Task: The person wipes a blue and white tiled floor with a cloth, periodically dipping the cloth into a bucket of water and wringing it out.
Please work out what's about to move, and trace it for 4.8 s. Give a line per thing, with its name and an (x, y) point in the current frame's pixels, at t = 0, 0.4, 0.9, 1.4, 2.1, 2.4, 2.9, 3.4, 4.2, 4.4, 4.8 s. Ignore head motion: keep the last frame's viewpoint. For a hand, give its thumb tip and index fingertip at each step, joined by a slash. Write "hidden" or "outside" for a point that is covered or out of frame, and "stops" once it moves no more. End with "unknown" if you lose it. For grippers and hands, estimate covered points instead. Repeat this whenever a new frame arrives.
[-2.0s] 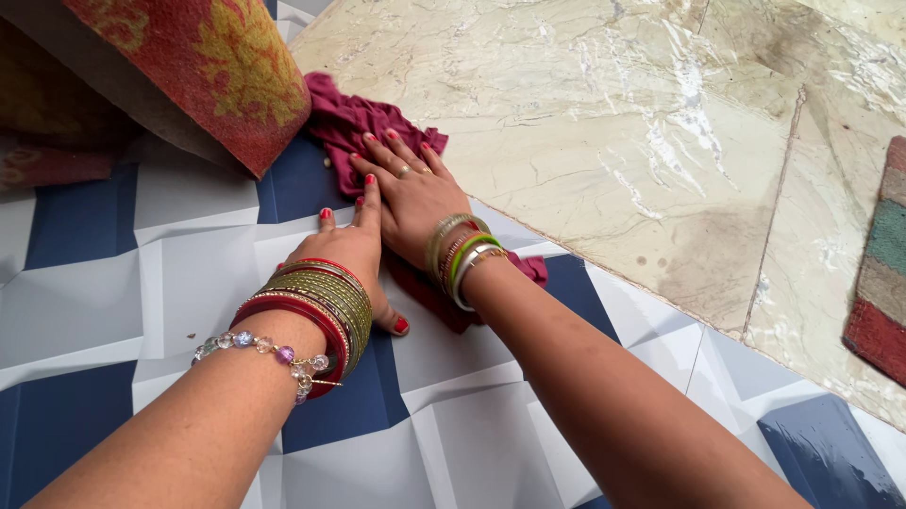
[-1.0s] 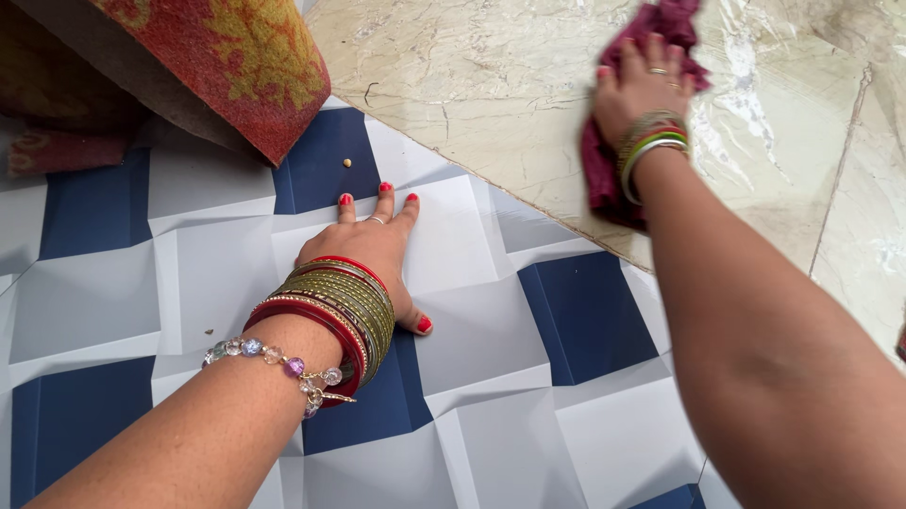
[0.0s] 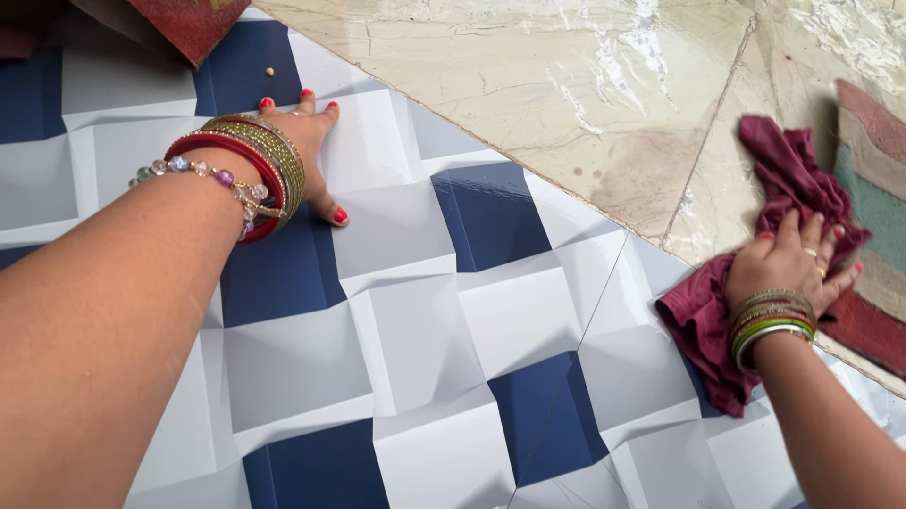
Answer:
maroon cloth: (764, 247) (558, 201) (651, 335) outside (684, 357) (555, 391) (567, 389) (712, 290) outside (448, 406) (602, 376)
striped doormat: (875, 226) (875, 226) (875, 226) outside outside stops
left hand: (338, 231)/(333, 106) (364, 231)/(372, 151) (571, 343)/(583, 273) (672, 385)/(704, 308) (593, 389)/(620, 312) (579, 391)/(576, 313) (556, 379)/(530, 301) (461, 386)/(452, 318) outside/(224, 449) outside/(229, 495) outside
right hand: (764, 242)/(795, 210) (531, 203)/(553, 157) (646, 360)/(645, 301) outside (665, 356)/(670, 313) (541, 384)/(531, 339) (597, 362)/(615, 308) (715, 272)/(779, 234) outside (461, 365)/(425, 320) (556, 401)/(629, 315)

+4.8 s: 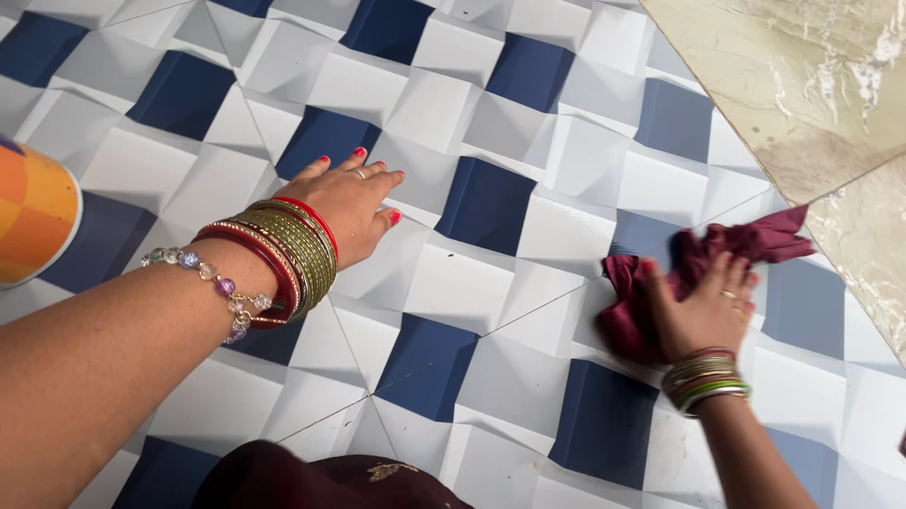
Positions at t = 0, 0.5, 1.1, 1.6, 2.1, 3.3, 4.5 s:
maroon cloth: (687, 276) (251, 292) (672, 278) (370, 266) (234, 255) outside outside
left hand: (392, 214)/(395, 176) (228, 264)/(229, 214) (236, 291)/(241, 245) (224, 328)/(247, 247) (230, 243)/(239, 239) (419, 412)/(460, 310) (643, 487)/(681, 424)
right hand: (645, 266)/(732, 250) (231, 344)/(241, 265) (655, 289)/(698, 261) (355, 328)/(378, 248) (199, 325)/(229, 252) outside outside

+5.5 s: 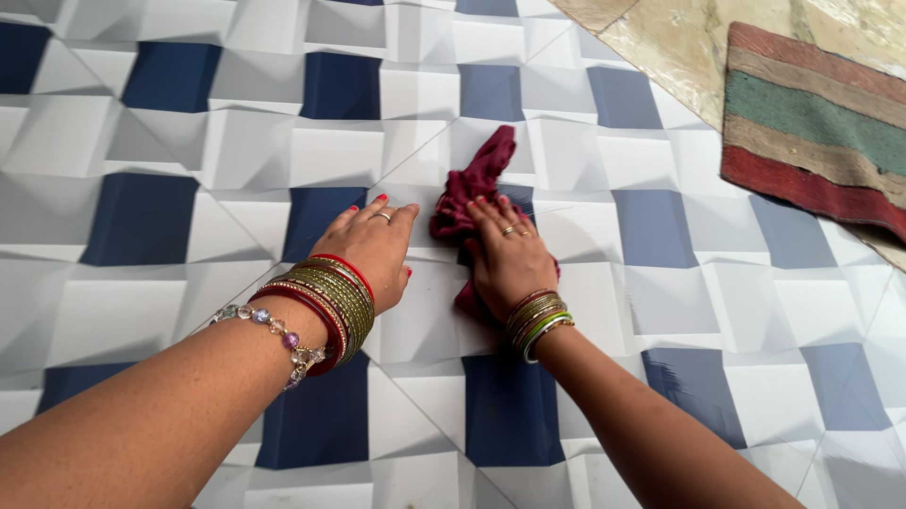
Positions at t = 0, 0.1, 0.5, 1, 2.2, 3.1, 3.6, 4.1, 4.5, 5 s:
maroon cloth: (474, 212) (431, 231) (294, 324) outside outside outside outside outside outside outside
left hand: (403, 269)/(407, 207) (376, 289)/(377, 222) (239, 369)/(239, 279) outside outside outside outside outside outside outside
right hand: (472, 244)/(473, 202) (428, 265)/(424, 228) (289, 311)/(298, 289) outside outside outside outside outside outside outside

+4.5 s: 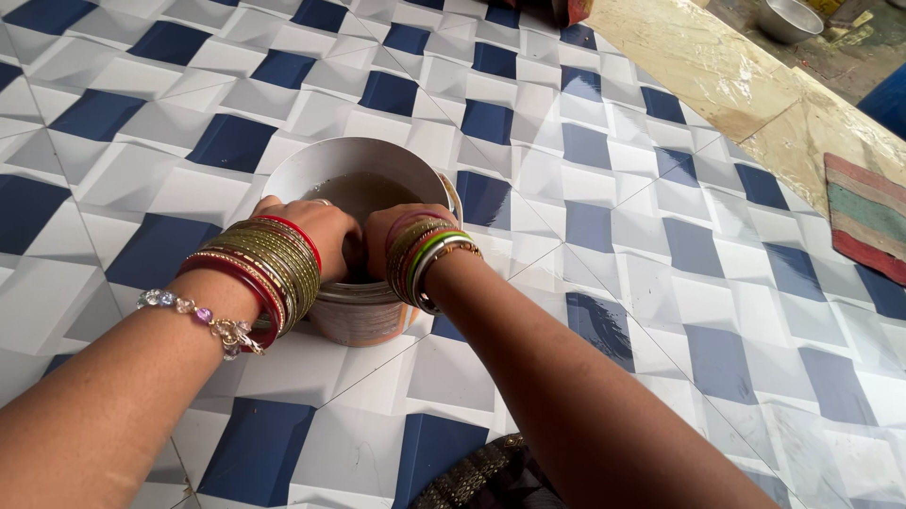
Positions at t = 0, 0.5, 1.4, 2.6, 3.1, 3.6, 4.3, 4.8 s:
maroon cloth: (360, 262) (388, 195) (379, 195) (328, 176) (337, 175) (337, 250) (353, 216) (364, 195)
left hand: (344, 272)/(354, 246) (378, 262)/(349, 192) (386, 269)/(351, 173) (308, 209)/(279, 103) (378, 226)/(314, 118) (371, 241)/(377, 183) (364, 231)/(347, 203) (340, 215)/(343, 183)
right hand: (382, 259)/(390, 253) (409, 155)/(395, 151) (400, 131)/(383, 136) (362, 208)/(387, 170) (379, 204)/(361, 147) (336, 198)/(254, 165) (368, 243)/(373, 184) (370, 238)/(380, 219)

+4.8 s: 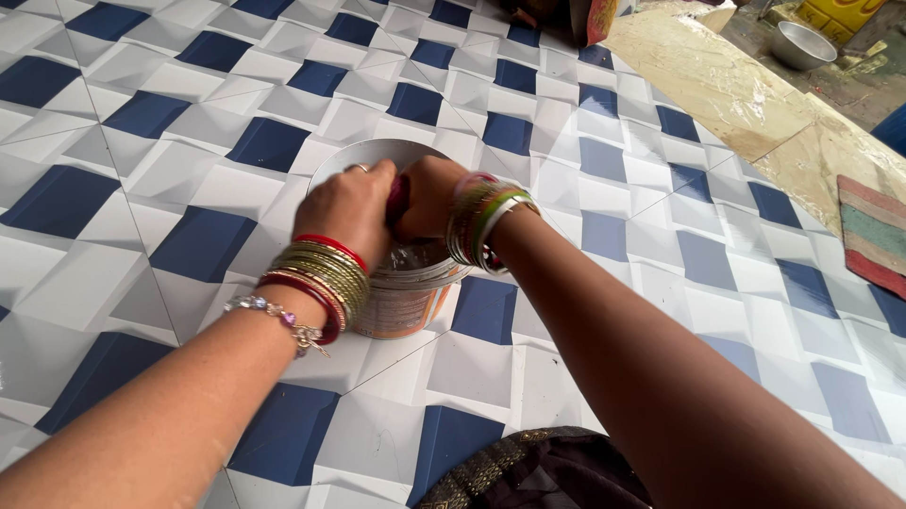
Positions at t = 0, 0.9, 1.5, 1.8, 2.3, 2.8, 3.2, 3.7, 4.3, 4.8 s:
maroon cloth: (398, 195) (390, 158) (364, 153) (388, 138) (390, 143) (374, 155) (374, 157) (422, 142) (693, 346) outside
left hand: (375, 213)/(380, 184) (400, 174)/(355, 148) (380, 144)/(368, 140) (409, 141)/(359, 112) (417, 159)/(359, 138) (403, 164)/(354, 164) (404, 166)/(355, 166) (452, 144)/(403, 121) (701, 372)/(688, 310) (897, 496)/(889, 419)
right hand: (401, 235)/(410, 220) (396, 234)/(440, 105) (357, 224)/(406, 174) (365, 234)/(421, 112) (372, 212)/(412, 164) (376, 214)/(397, 182) (376, 213)/(398, 183) (409, 204)/(448, 152) (728, 376)/(728, 368) outside

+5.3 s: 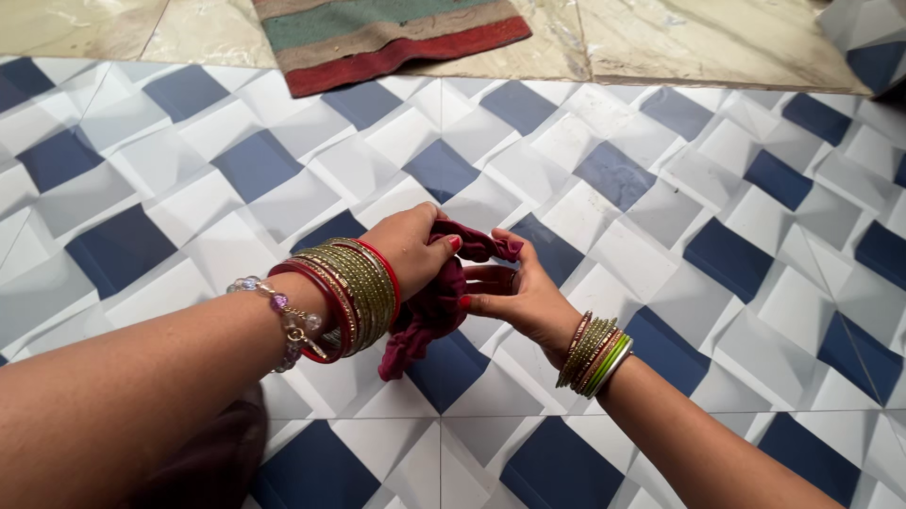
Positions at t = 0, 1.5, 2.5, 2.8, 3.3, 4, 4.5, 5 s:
maroon cloth: (442, 286) (781, 266) (649, 126) (618, 150) (620, 152) (720, 120) (808, 147) (587, 27)
left hand: (460, 245)/(443, 236) (820, 181)/(797, 154) (591, 108)/(605, 98) (549, 125)/(564, 112) (517, 97)/(525, 91) (558, 78)/(559, 42) (554, 86)/(566, 20) (554, 84)/(552, 20)
right hand: (464, 303)/(489, 236) (894, 345)/outside (685, 163)/(691, 158) (643, 181)/(637, 163) (569, 168)/(589, 124) (680, 101)/(706, 85) (766, 102)/(820, 115) (563, 32)/(561, 9)

